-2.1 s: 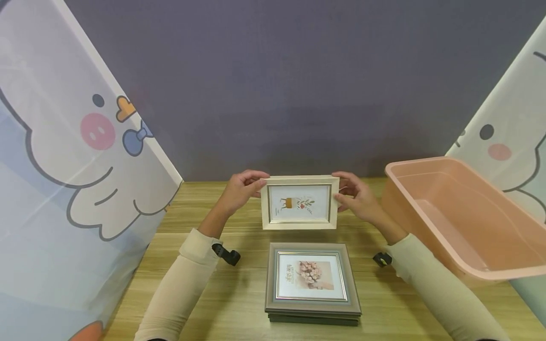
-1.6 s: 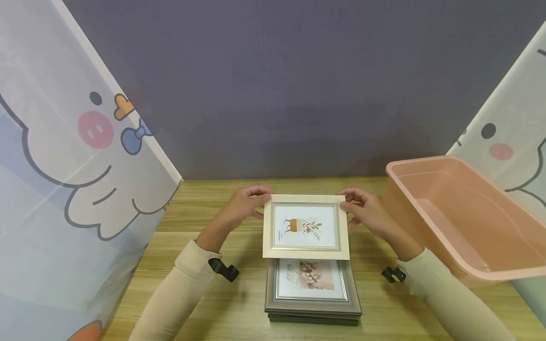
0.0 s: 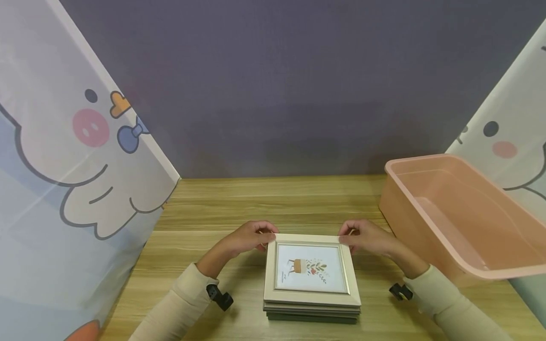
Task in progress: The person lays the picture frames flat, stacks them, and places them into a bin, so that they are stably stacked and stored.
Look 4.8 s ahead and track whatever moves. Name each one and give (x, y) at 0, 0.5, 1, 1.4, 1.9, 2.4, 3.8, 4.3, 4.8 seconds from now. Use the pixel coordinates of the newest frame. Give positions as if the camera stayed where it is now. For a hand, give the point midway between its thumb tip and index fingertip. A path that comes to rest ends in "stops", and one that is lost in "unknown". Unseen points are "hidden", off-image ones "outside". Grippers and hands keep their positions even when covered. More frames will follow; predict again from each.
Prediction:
pink plastic bin: (462, 218) (462, 218) (462, 218) (462, 218) (462, 218) (462, 218) (401, 199) (372, 192) (348, 186)
right hand: (341, 245) (353, 226) (392, 206) (418, 205) (430, 217) (430, 217) (388, 211) (373, 206) (356, 201)

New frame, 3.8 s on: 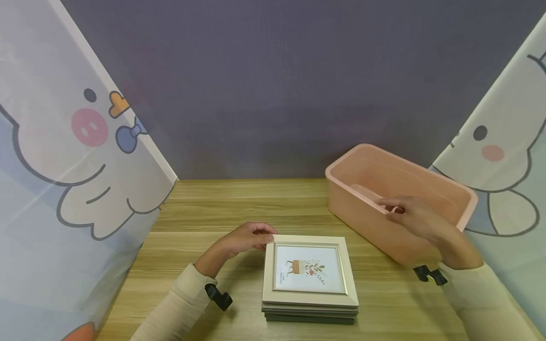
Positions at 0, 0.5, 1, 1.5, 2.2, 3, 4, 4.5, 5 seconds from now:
pink plastic bin: (397, 200) (369, 193) (346, 188) (333, 185) (322, 184) (309, 183) stops
left hand: (274, 241) (273, 241) (274, 241) (274, 241) (274, 245) (274, 245) (271, 246) (273, 255) (273, 263)
right hand: (384, 212) (370, 207) (353, 202) (343, 198) (331, 196) (320, 195) (336, 245) (341, 262) (343, 271)

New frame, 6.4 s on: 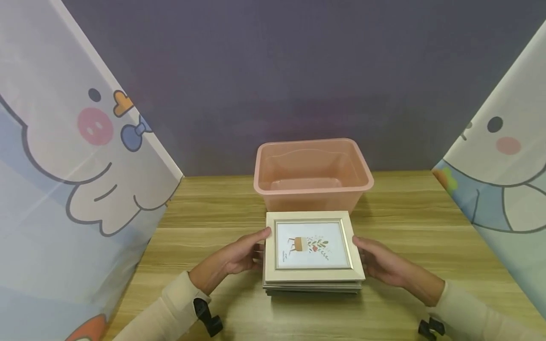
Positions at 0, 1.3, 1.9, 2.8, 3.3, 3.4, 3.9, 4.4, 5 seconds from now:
cream picture frame with deer print: (311, 245) (312, 232) (316, 217) (312, 146) (312, 137) (314, 139) (317, 148) (310, 153) (309, 161)
stack of grey picture frames: (312, 287) (311, 277) (313, 263) (309, 190) (310, 175) (312, 175) (315, 179) (308, 180) (311, 185)
left hand: (273, 241) (262, 218) (259, 210) (259, 140) (271, 132) (273, 134) (279, 145) (279, 148) (286, 163)
right hand: (351, 245) (360, 219) (370, 204) (360, 131) (353, 123) (353, 126) (353, 138) (340, 145) (334, 157)

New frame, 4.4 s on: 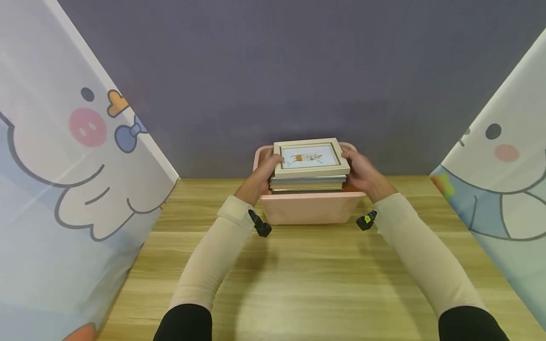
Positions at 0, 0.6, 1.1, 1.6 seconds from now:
cream picture frame with deer print: (310, 156) (309, 165) (308, 175) (308, 179)
left hand: (278, 151) (285, 167) (288, 166) (282, 159)
right hand: (340, 149) (334, 161) (328, 163) (334, 154)

